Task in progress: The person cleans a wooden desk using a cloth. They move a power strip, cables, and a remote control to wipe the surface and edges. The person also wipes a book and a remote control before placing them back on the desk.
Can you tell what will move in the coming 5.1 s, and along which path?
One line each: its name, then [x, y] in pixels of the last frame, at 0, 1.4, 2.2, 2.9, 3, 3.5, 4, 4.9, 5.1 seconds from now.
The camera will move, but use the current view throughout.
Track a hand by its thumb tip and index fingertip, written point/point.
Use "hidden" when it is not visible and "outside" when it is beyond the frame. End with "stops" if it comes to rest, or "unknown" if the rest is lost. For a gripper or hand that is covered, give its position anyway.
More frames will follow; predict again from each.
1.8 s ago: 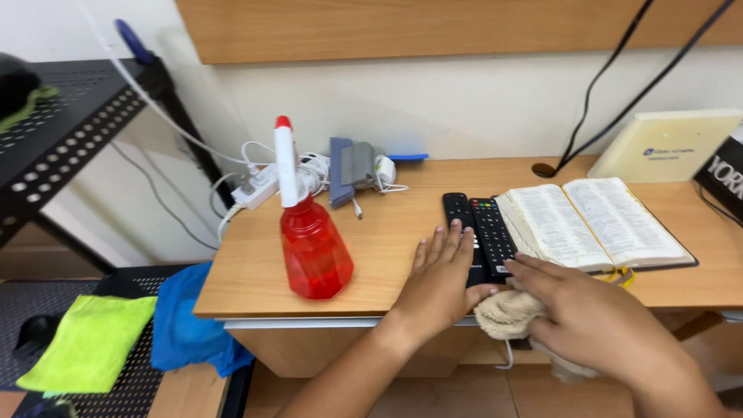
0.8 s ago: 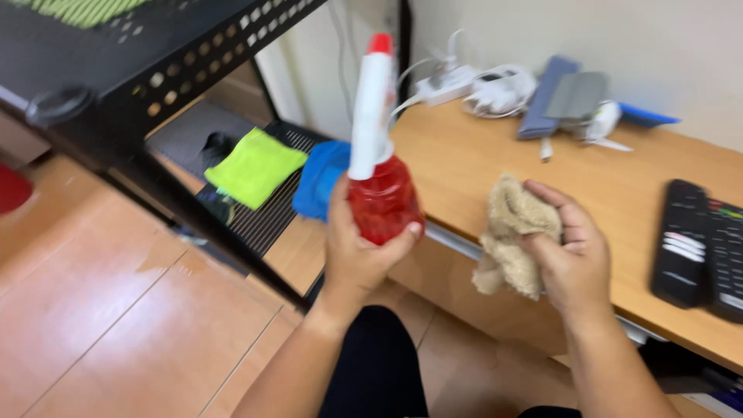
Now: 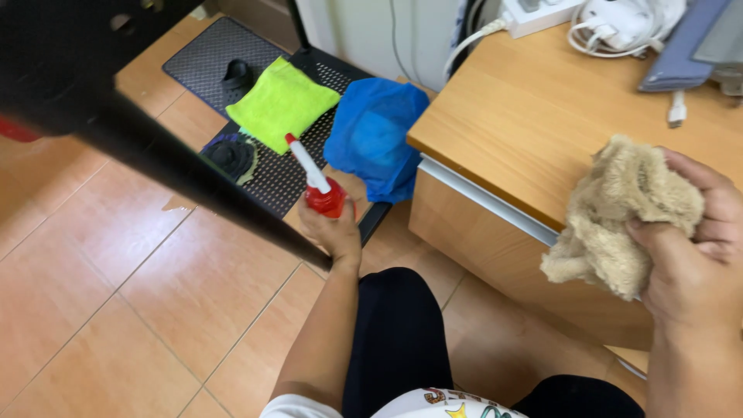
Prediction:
red spray bottle: [323, 192] [342, 206] stops
beige cloth: [621, 215] [713, 229] [682, 222] outside outside outside [657, 271] [735, 99] outside
stack of blue and gray pouches: [702, 41] [702, 41] [692, 47] outside outside [711, 21] [699, 26] stops
left hand: [351, 197]/[303, 193] outside [725, 129]/outside [737, 104]/outside outside outside outside outside outside
right hand: [639, 216]/[668, 154] outside outside outside outside [723, 117]/outside [721, 274]/[664, 251] [728, 87]/outside [729, 102]/outside

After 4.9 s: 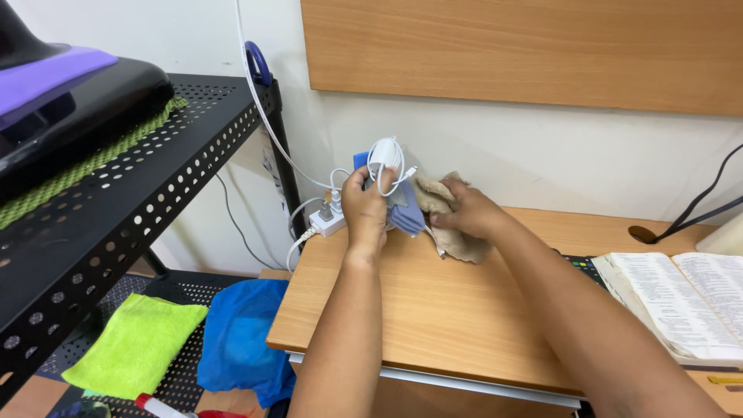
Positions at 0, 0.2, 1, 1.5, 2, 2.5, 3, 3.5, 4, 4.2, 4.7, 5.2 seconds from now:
beige cloth: [447, 218] [455, 221] [408, 278] [415, 235] [490, 194] [409, 269] [404, 344] [453, 339] [453, 342] [457, 337] [456, 327] [358, 286]
stack of blue and gray pouches: [397, 200] [396, 198] [399, 188] [387, 174] [390, 174] [395, 180] [394, 204] [429, 189] [434, 214] [425, 216] [404, 269] [404, 269]
white charger with looped cable: [385, 158] [382, 157] [369, 152] [350, 147] [357, 146] [362, 149] [380, 163] [482, 204] [499, 249] [495, 251] [454, 266] [454, 266]
left hand: [391, 168]/[385, 167] [389, 168]/[384, 165] [377, 160]/[382, 153] [354, 156]/[364, 151] [358, 154]/[365, 151] [368, 155]/[373, 153] [379, 166]/[382, 165] [441, 211]/[435, 184] [458, 246]/[456, 210] [468, 247]/[463, 210] [319, 218]/[285, 196] [326, 237]/[283, 197]
right hand: [438, 215]/[445, 182] [442, 223]/[442, 192] [394, 285]/[388, 248] [375, 229]/[389, 201] [483, 207]/[475, 186] [420, 283]/[403, 254] [439, 366]/[410, 361] [457, 355]/[450, 309] [454, 359]/[445, 320] [457, 354]/[447, 318] [451, 332]/[446, 302] [348, 287]/[344, 271]

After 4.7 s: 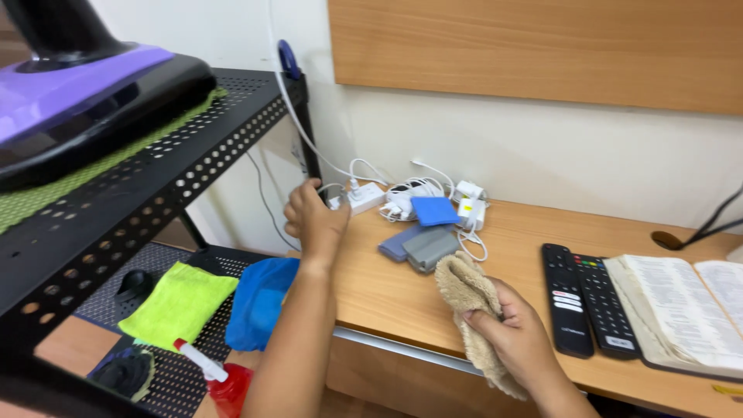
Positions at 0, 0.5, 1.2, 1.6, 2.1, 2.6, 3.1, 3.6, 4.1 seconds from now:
beige cloth: [472, 308] [380, 265] [367, 203] [378, 213] [373, 255] [350, 249] [358, 236] [354, 219] [363, 313]
white power strip: [359, 200] [356, 199] [342, 199] [340, 199] [339, 194] [338, 192] [331, 188] [322, 189] [344, 199]
white device wrapped in cables: [407, 199] [407, 199] [407, 199] [407, 199] [407, 199] [407, 199] [407, 199] [419, 203] [427, 214]
left hand: [347, 202]/[317, 181] [353, 220]/[316, 182] [340, 209]/[316, 191] [346, 207]/[319, 191] [342, 206]/[312, 193] [337, 203]/[319, 200] [336, 196]/[322, 198] [327, 194]/[315, 196] [352, 211]/[329, 208]
right hand: [467, 312]/[463, 285] [371, 265]/[368, 251] [353, 186]/[348, 177] [364, 189]/[358, 184] [356, 244]/[343, 231] [339, 241]/[334, 224] [341, 253]/[341, 228] [342, 211]/[346, 201] [369, 342]/[359, 320]

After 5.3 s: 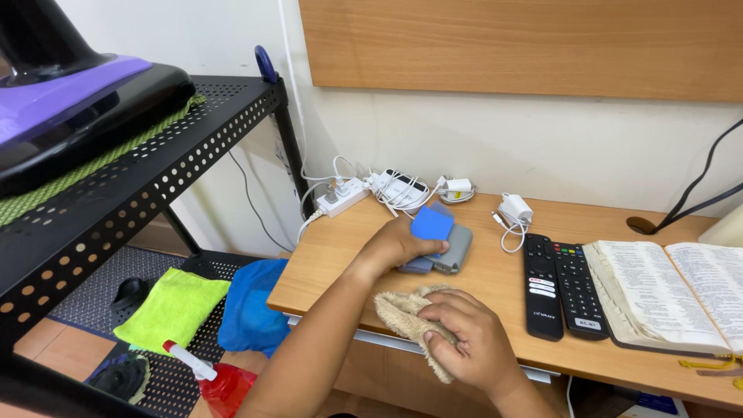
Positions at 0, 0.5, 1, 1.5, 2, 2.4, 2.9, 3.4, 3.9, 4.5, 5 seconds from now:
beige cloth: [412, 316] [415, 319] [414, 320] [436, 359] [429, 322] [424, 306] [320, 279] [334, 283] [366, 302] [325, 301] [300, 344]
stack of blue and gray pouches: [437, 238] [383, 167] [412, 178] [391, 168] stops
white charger with looped cable: [514, 211] [514, 211] [514, 211] [519, 230] [475, 224] [444, 204] stops
left hand: [447, 247]/[435, 230] [399, 167]/[365, 164] [414, 171]/[387, 176] [511, 239]/[553, 215] [471, 231]/[493, 218] [392, 278]/[391, 239] [262, 281]/[275, 262] [301, 256]/[292, 233] [283, 253]/[295, 230] [279, 257]/[298, 238] [291, 259]/[309, 242]
right hand: [430, 336]/[427, 317] [430, 334]/[426, 315] [430, 336]/[426, 317] [431, 339]/[425, 321] [430, 338]/[427, 319] [429, 331]/[430, 310] [285, 315]/[275, 282] [323, 329]/[309, 297] [361, 339]/[351, 306] [321, 358]/[306, 309] [280, 366]/[269, 345]

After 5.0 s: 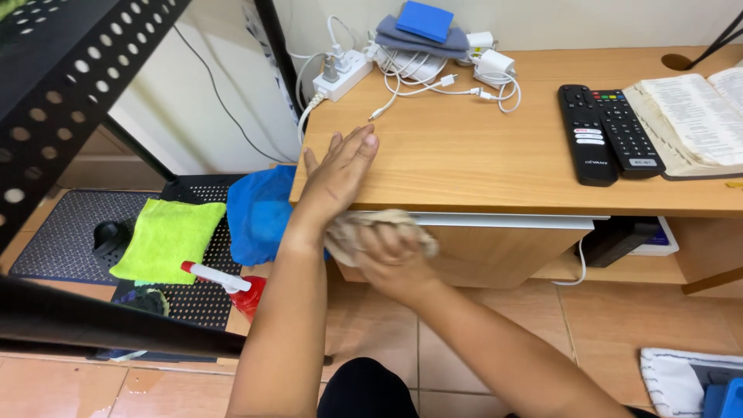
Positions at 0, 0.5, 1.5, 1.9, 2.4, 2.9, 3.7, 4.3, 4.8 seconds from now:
beige cloth: [377, 236] [448, 230] [509, 240] [391, 237] [547, 248] [559, 253] [399, 288] [413, 268] [509, 250]
left hand: [372, 140]/[369, 129] [380, 143]/[375, 131] [385, 147]/[382, 135] [390, 153]/[381, 138] [392, 158]/[380, 141] [395, 165]/[379, 141] [442, 185]/[446, 162] [430, 181]/[437, 165] [429, 179]/[438, 167]
right hand: [361, 260]/[349, 242] [448, 262]/[446, 219] [500, 265]/[517, 233] [391, 269]/[397, 225] [539, 266]/[560, 243] [555, 270]/[569, 264] [371, 308]/[356, 282] [395, 283]/[404, 259] [488, 250]/[527, 242]

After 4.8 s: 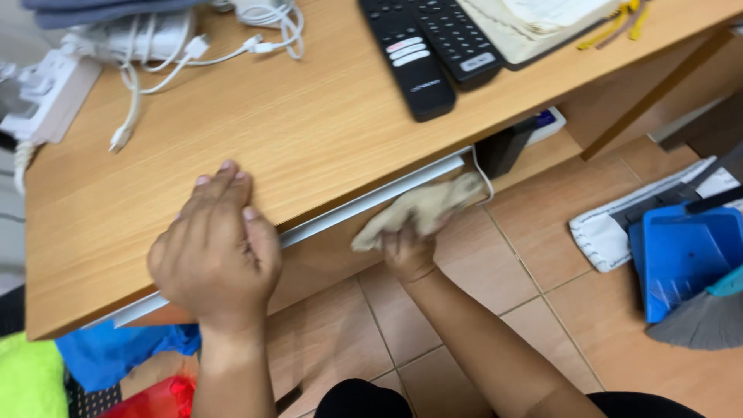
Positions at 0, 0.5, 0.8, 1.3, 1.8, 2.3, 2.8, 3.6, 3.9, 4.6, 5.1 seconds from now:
beige cloth: [418, 211] [471, 196] [458, 199] [451, 199] [450, 210] [449, 223] [490, 234] [561, 252] [578, 164] [544, 165] [528, 158]
left hand: [238, 203]/[245, 179] [323, 218]/[296, 200] [412, 211]/[385, 191] [417, 232]/[405, 204] [429, 229]/[474, 241] [413, 227]/[390, 206] [434, 229]/[409, 211] [408, 204]/[388, 191] [495, 157]/[512, 135] [479, 145]/[490, 122] [477, 146]/[488, 125]
right hand: [397, 220]/[433, 195] [467, 223]/[480, 199] [458, 228]/[452, 223] [449, 203]/[439, 188] [431, 191]/[431, 183] [469, 228]/[457, 222] [382, 230]/[377, 213] [573, 264]/[555, 229] [576, 193]/[587, 153] [552, 168]/[553, 154] [534, 142]/[530, 132]

